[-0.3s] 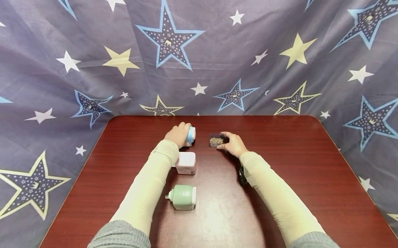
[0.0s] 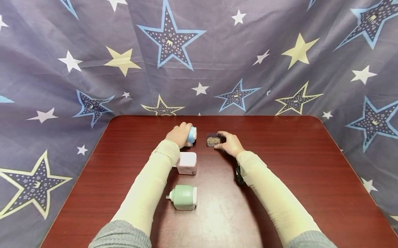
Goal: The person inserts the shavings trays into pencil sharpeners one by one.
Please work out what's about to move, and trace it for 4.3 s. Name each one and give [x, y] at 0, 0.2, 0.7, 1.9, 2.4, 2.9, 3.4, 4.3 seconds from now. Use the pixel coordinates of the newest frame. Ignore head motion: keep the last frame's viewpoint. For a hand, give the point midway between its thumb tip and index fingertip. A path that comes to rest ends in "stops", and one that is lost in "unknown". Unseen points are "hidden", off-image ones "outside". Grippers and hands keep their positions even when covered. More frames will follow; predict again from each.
dark transparent shavings tray: [214, 141] [210, 140] [204, 141] [198, 140] [198, 140] [197, 140] stops
right hand: [211, 139] [208, 139] [201, 139] [195, 139] [196, 139] [195, 139] stops

